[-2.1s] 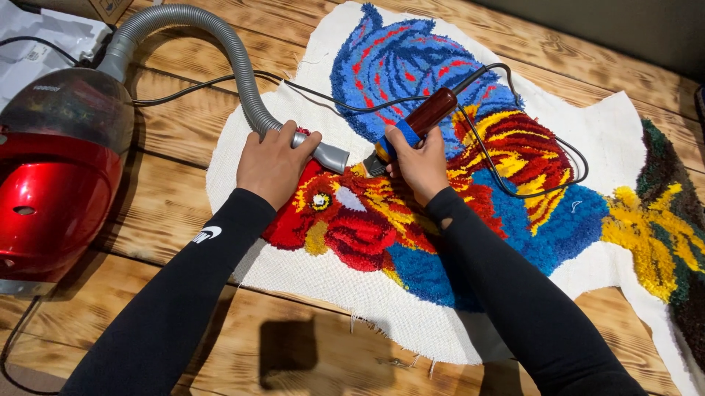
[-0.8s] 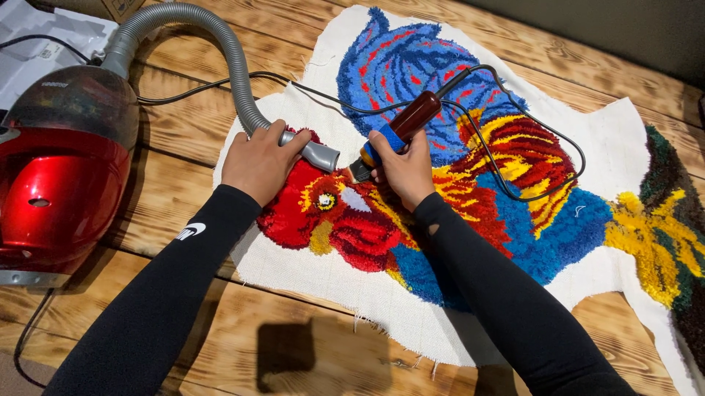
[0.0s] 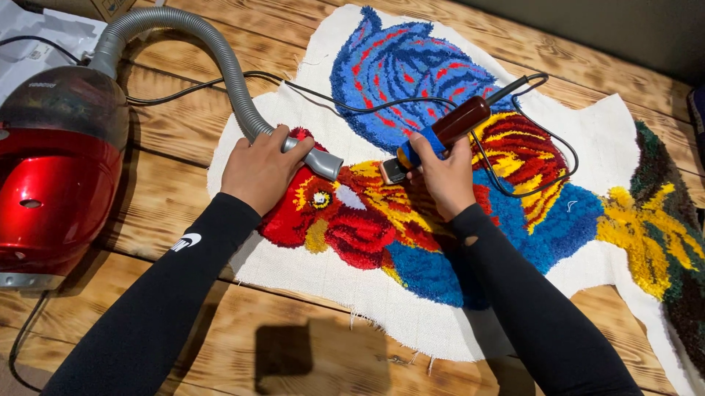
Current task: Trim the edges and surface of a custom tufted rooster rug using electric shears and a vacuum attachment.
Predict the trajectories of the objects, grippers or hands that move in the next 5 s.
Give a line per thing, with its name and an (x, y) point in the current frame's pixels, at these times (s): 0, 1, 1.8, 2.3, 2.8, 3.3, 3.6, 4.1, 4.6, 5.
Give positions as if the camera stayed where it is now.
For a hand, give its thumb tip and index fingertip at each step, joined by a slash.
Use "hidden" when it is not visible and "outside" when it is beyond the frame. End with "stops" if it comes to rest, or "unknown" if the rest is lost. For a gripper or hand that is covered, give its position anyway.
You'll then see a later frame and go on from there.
maroon electric shears with blue tape: (438, 136) (407, 146) (479, 163) (452, 170) (435, 168) (500, 194) (514, 217) (522, 219) (551, 225) (542, 226)
gray ribbed vacuum hose with nozzle: (226, 59) (226, 63) (236, 68) (239, 72) (245, 75) (255, 79) (269, 82) (289, 87) (308, 88) (311, 89)
left hand: (294, 161)/(307, 138) (290, 169)/(307, 145) (308, 180)/(325, 156) (309, 183)/(328, 158) (317, 190)/(334, 162) (364, 218)/(337, 167) (368, 216)/(350, 161) (407, 223)/(386, 176) (424, 231)/(409, 183) (435, 248)/(409, 179)
right hand: (415, 135)/(432, 133) (383, 149)/(401, 145) (454, 160)/(468, 162) (430, 168)/(447, 165) (414, 169)/(430, 168) (484, 185)/(488, 191) (498, 206)/(505, 211) (513, 208)/(516, 211) (537, 215)/(548, 219) (520, 216)/(538, 215)

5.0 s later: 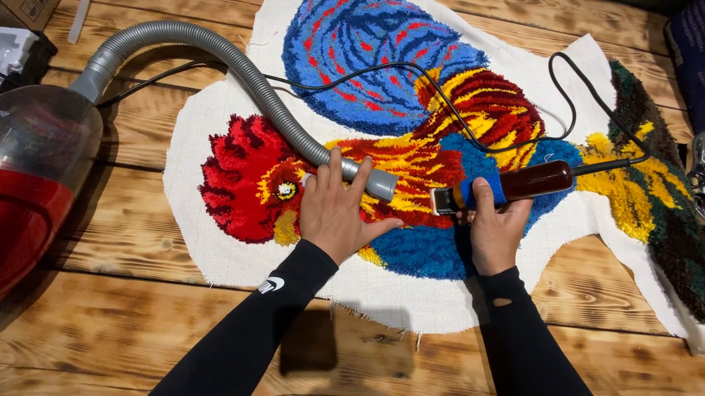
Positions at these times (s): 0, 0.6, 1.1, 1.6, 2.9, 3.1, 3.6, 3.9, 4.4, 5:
maroon electric shears with blue tape: (504, 188) (479, 186) (462, 184) (467, 188) (436, 186) (430, 183) (474, 183) (465, 184) (435, 178) (477, 177)
gray ribbed vacuum hose with nozzle: (245, 69) (247, 68) (237, 67) (237, 69) (220, 63) (221, 61) (219, 63) (219, 62) (214, 61) (212, 62)
left hand: (400, 225)/(366, 157) (399, 226)/(366, 161) (383, 226)/(341, 161) (372, 230)/(331, 164) (352, 205)/(304, 158) (356, 213)/(299, 156) (359, 220)/(301, 157) (360, 219)/(301, 157) (359, 220)/(299, 156) (355, 220)/(297, 164)
right hand: (481, 181)/(500, 178) (455, 181)/(471, 178) (438, 181)/(455, 179) (445, 184)/(449, 185) (409, 187)/(414, 187) (402, 184)/(408, 184) (446, 181)/(450, 180) (439, 182)/(444, 183) (407, 177)/(415, 177) (453, 171)/(459, 173)

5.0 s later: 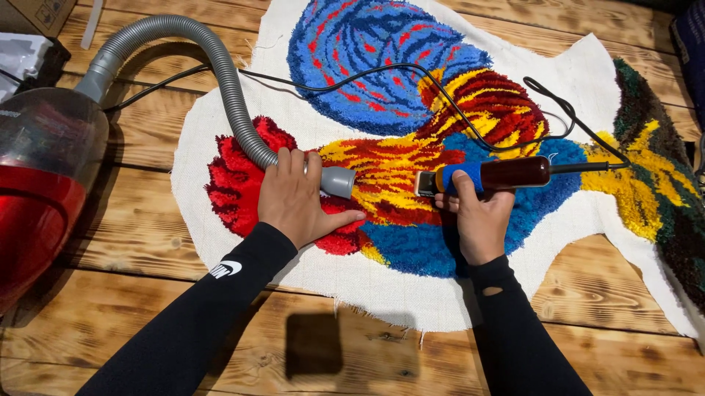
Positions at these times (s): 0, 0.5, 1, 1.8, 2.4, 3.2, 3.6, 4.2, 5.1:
maroon electric shears with blue tape: (485, 177) (463, 170) (437, 163) (443, 164) (413, 156) (434, 147) (410, 144) (388, 142) (411, 154)
gray ribbed vacuum hose with nozzle: (224, 66) (227, 64) (230, 65) (220, 63) (210, 67) (204, 67) (201, 67) (194, 67) (192, 71)
left hand: (363, 220)/(305, 165) (367, 219)/(313, 155) (344, 200)/(322, 152) (336, 187)/(315, 153) (325, 182)/(295, 152) (319, 182)/(287, 152) (317, 183)/(287, 152) (315, 181)/(282, 153) (302, 184)/(271, 156)
right hand: (460, 171)/(467, 172) (438, 166)/(445, 166) (411, 164)/(413, 168) (418, 163)/(423, 166) (386, 158)/(390, 158) (410, 146)/(419, 145) (387, 145)/(402, 142) (364, 145)/(377, 142) (387, 158)/(401, 153)

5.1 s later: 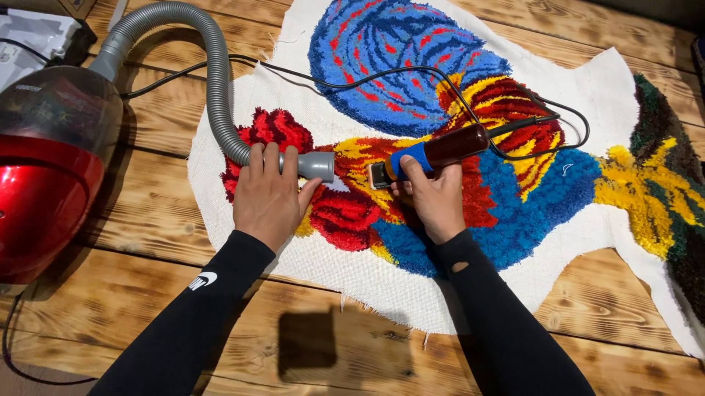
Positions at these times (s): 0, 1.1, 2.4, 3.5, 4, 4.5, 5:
maroon electric shears with blue tape: (431, 155) (451, 168) (419, 165) (405, 164) (378, 165) (380, 162) (386, 165)
gray ribbed vacuum hose with nozzle: (218, 62) (216, 63) (210, 65) (208, 67) (207, 63) (195, 65) (186, 65)
left hand: (320, 180)/(290, 150) (317, 182)/(288, 151) (308, 187)/(281, 152) (296, 193)/(270, 158) (295, 194)/(270, 157) (277, 191)/(252, 157) (269, 190)/(244, 157)
right hand: (406, 157)/(421, 153) (429, 172)/(444, 164) (397, 170)/(410, 165) (382, 168)/(399, 160) (354, 171)/(369, 162) (355, 165)/(370, 160) (355, 165)/(361, 165)

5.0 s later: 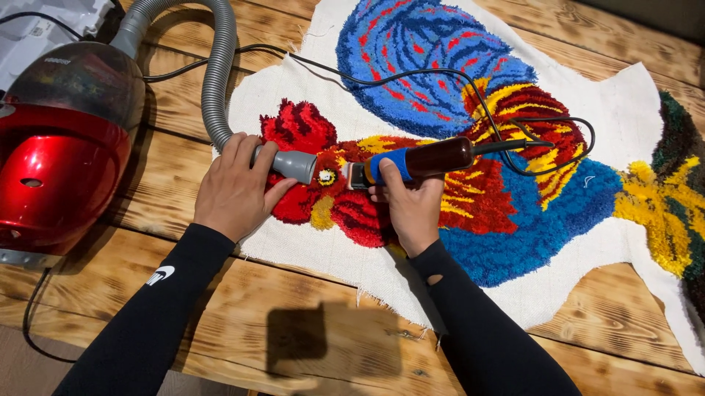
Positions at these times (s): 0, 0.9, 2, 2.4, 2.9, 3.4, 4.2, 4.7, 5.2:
maroon electric shears with blue tape: (413, 164) (384, 156) (371, 150) (398, 165) (381, 169) (355, 163) (359, 163) (457, 168) (525, 230)
gray ribbed vacuum hose with nozzle: (222, 53) (213, 53) (203, 58) (199, 59) (198, 59) (194, 58) (194, 60) (208, 57) (251, 61)
left hand: (294, 182)/(272, 148) (291, 183)/(267, 148) (283, 182)/(259, 148) (279, 183)/(255, 150) (280, 184)/(256, 150) (278, 185)/(254, 152) (275, 185)/(250, 150) (296, 188)/(274, 150) (349, 197)/(332, 156)
right hand: (383, 162)/(387, 163) (358, 157)/(366, 156) (344, 151)/(357, 149) (368, 164)/(379, 164) (352, 170)/(361, 171) (328, 166)/(335, 166) (329, 168)/(334, 169) (431, 168)/(432, 167) (501, 224)/(499, 226)

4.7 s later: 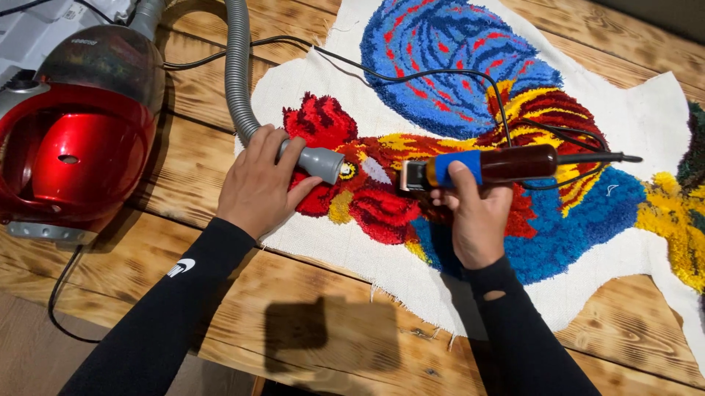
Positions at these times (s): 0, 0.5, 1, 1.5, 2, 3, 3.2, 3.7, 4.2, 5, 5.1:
maroon electric shears with blue tape: (483, 167) (547, 232) (553, 247) (530, 236) (505, 227) (522, 255) (510, 251) (519, 267) (499, 256) (506, 249) (501, 245)
gray ribbed vacuum hose with nozzle: (238, 46) (281, 52) (316, 64) (318, 64) (319, 64) (327, 68) (327, 69) (326, 68) (324, 65) stops
left hand: (318, 181)/(298, 142) (371, 192)/(355, 151) (402, 218)/(392, 179) (402, 219)/(393, 178) (402, 218)/(392, 178) (399, 225)/(392, 186) (400, 224)/(392, 185) (399, 224)/(392, 185) (393, 219)/(383, 180) stops
right hand: (456, 166)/(457, 166) (523, 225)/(520, 227) (529, 237)/(532, 235) (504, 229)/(506, 230) (487, 223)/(487, 220) (494, 248)/(505, 243) (483, 243)/(493, 238) (488, 259)/(522, 253) (470, 248)/(502, 242) (479, 242)/(511, 233) (475, 237)/(502, 230)

